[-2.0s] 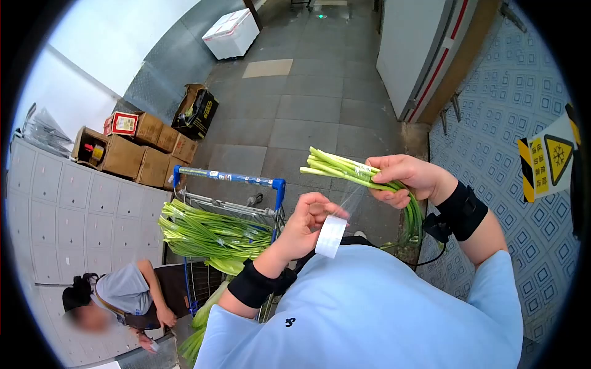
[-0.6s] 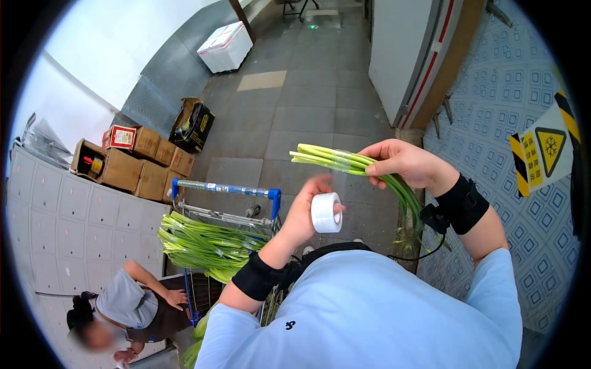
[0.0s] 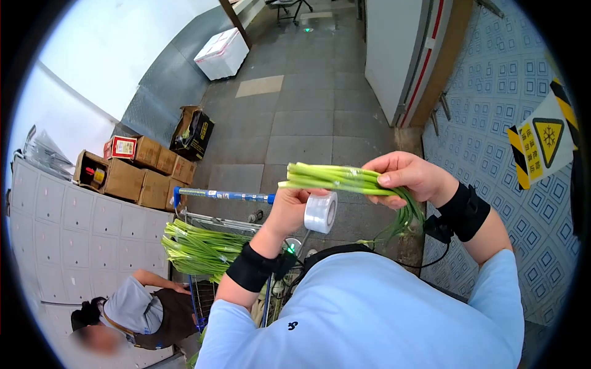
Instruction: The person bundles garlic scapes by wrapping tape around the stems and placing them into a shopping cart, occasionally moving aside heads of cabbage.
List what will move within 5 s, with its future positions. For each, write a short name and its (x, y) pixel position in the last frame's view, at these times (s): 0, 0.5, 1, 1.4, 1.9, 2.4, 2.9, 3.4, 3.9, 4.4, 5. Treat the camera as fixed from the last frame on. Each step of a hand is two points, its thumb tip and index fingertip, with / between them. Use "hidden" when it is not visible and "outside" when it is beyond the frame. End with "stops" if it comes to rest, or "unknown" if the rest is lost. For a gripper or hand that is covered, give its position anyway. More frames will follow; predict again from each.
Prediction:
bunch of garlic scapes: (384, 185) (390, 175) (378, 210) (378, 170) (379, 170) (389, 200) (391, 168) (382, 165) (380, 185) (371, 157) (370, 216)
roll of clear tape: (320, 212) (344, 249) (330, 147) (326, 198) (341, 207) (348, 170) (367, 190) (351, 189) (354, 154) (337, 186) (352, 167)
left hand: (328, 204)/(326, 194) (342, 259)/(350, 246) (335, 173)/(351, 167) (332, 215)/(351, 207) (348, 215)/(342, 188) (350, 192)/(347, 166) (354, 220)/(359, 201) (341, 201)/(355, 174) (350, 185)/(363, 172) (331, 204)/(351, 188) (344, 207)/(366, 170)
right hand: (379, 179)/(353, 180) (382, 168)/(360, 171) (369, 212)/(370, 212) (359, 162)/(359, 163) (365, 163)/(362, 164) (384, 203)/(379, 202) (370, 161)/(369, 163) (368, 159)/(365, 163) (362, 177)/(366, 176) (359, 147)/(360, 149) (355, 220)/(359, 214)

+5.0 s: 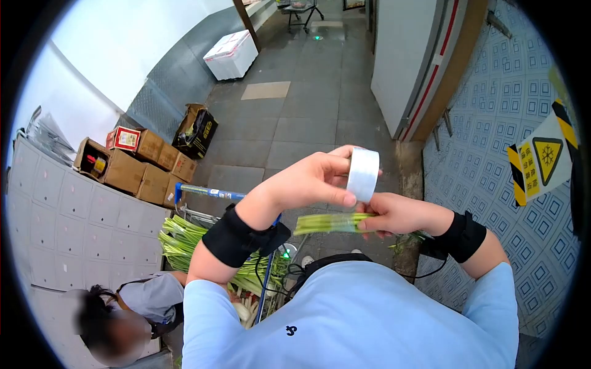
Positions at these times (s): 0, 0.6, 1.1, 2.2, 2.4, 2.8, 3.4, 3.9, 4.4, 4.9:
bunch of garlic scapes: (374, 222) (372, 172) (367, 184) (374, 192) (381, 190) (369, 181) (319, 109) (315, 153) (324, 167) (334, 180)
roll of clear tape: (362, 174) (342, 196) (343, 213) (320, 216) (325, 215) (267, 229) (290, 199) (305, 179) (327, 193) (309, 236)
left hand: (353, 211)/(374, 178) (341, 206)/(338, 203) (344, 201)/(345, 200) (330, 213)/(311, 169) (339, 213)/(316, 171) (268, 219)/(251, 195) (319, 212)/(305, 182) (265, 157)/(299, 135) (319, 161)/(334, 164) (302, 216)/(315, 217)
right hand: (359, 225)/(363, 220) (361, 174)/(353, 167) (349, 191)/(356, 195) (357, 210)/(363, 200) (365, 207)/(370, 199) (358, 198)/(359, 187) (293, 97)/(290, 89) (349, 132)/(344, 135) (367, 187)/(363, 156) (335, 183)/(339, 193)

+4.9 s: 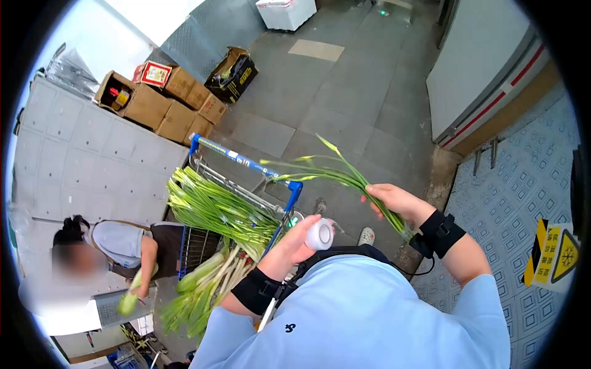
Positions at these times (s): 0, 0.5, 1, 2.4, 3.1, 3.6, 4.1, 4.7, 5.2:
bunch of garlic scapes: (366, 189) (362, 207) (422, 211) (344, 233) (355, 239) (350, 238) (350, 238) (350, 230) (333, 236)
roll of clear tape: (319, 234) (363, 228) (370, 237) (345, 252) (342, 256) stops
left hand: (318, 216)/(332, 221) (365, 205)/(382, 206) (389, 224)/(393, 224) (343, 248)/(340, 243) (322, 208)/(325, 202) (338, 244)/(339, 233) (340, 245)/(339, 236) (341, 233)/(339, 227) (313, 235)/(329, 229)
right hand: (366, 193)/(366, 204) (392, 228)/(383, 209) (415, 218)/(418, 223) (357, 248)/(343, 239) (361, 250)/(341, 240) (360, 248)/(344, 241) (354, 252)/(349, 238) (354, 248)/(353, 230) (332, 248)/(339, 240)

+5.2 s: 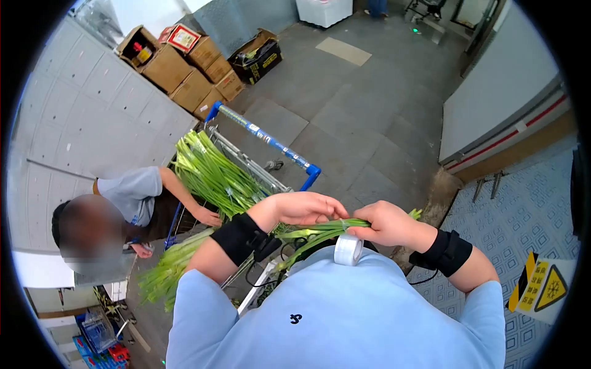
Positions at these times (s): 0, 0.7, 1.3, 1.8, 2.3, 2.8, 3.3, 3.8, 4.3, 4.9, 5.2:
bunch of garlic scapes: (352, 223) (329, 238) (349, 229) (350, 224) (349, 226) (361, 223) (363, 214) (364, 219) (365, 224) (352, 244) (358, 213)
roll of clear tape: (348, 250) (341, 261) (348, 255) (346, 249) (350, 247) (357, 204) (353, 175) (356, 223) (350, 253) (338, 215) (349, 204)
left hand: (333, 219)/(347, 216) (327, 236)/(345, 243) (321, 211)/(351, 241) (344, 225)/(355, 241) (352, 220)/(357, 231) (362, 212)/(365, 203) (360, 198)/(362, 150) (355, 237)/(376, 212) (343, 261)/(364, 254) (350, 261)/(353, 244) (356, 226)/(354, 230)
right hand: (352, 233)/(357, 228) (332, 251)/(333, 242) (347, 241)/(352, 235) (347, 234)/(338, 218) (353, 235)/(352, 222) (359, 233)/(363, 218) (358, 224)/(366, 209) (361, 214)/(366, 204) (364, 233)/(352, 225) (352, 245)/(347, 248) (360, 211)/(356, 215)

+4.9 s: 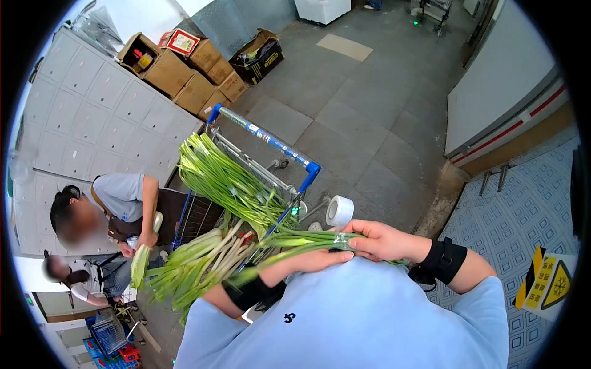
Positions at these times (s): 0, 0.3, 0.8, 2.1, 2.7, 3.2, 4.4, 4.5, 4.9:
bunch of garlic scapes: (349, 242) (358, 209) (366, 215) (400, 223) (449, 154) (432, 262) (479, 184) (503, 180) (467, 246)
roll of clear tape: (339, 212) (352, 200) (364, 189) (368, 170) (476, 159) (413, 112) hidden (541, 276) (485, 181)
left hand: (348, 258)/(353, 241) (357, 222)/(356, 227) (352, 242)/(348, 240) (362, 183)/(358, 174) (441, 164)/(453, 181) (382, 99)/(404, 111) (445, 135)/(465, 150) (436, 237)/(434, 217) (448, 173)/(457, 156)
right hand: (349, 242)/(344, 245) (361, 207)/(356, 212) (369, 214)/(365, 216) (407, 220)/(400, 225) (447, 150)/(447, 154) (444, 259)/(439, 260) (476, 187)/(481, 187) (500, 181)/(501, 185) (472, 253)/(468, 246)

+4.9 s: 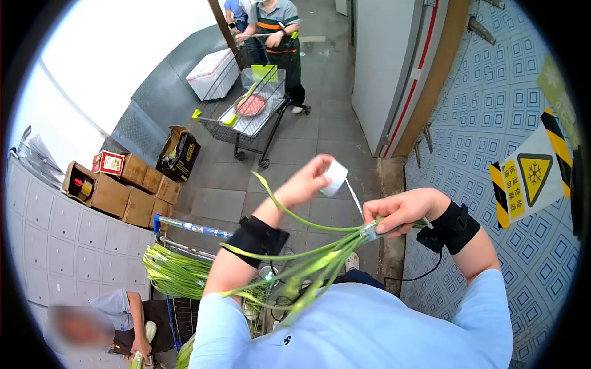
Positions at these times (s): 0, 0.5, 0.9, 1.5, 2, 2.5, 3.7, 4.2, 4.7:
bunch of garlic scapes: (371, 231) (389, 161) (376, 195) (365, 185) (364, 177) (375, 170) (366, 162) (369, 164) (360, 243)
roll of clear tape: (332, 177) (331, 240) (325, 189) (335, 208) (348, 246) (337, 224) (327, 236) (332, 234) (330, 161)
left hand: (331, 184)/(336, 164) (330, 246)/(341, 222) (327, 180)/(332, 179) (329, 231)/(344, 180) (350, 262)/(341, 248) (344, 231)/(343, 211) (334, 251)/(335, 239) (330, 235)/(324, 218) (329, 173)/(332, 145)
right hand: (378, 233)/(375, 230) (388, 161)/(388, 158) (381, 195)/(377, 197) (352, 190)/(360, 184) (363, 183)/(360, 181) (380, 161)/(377, 170) (360, 166)/(360, 167) (365, 169)/(366, 172) (365, 256)/(365, 247)

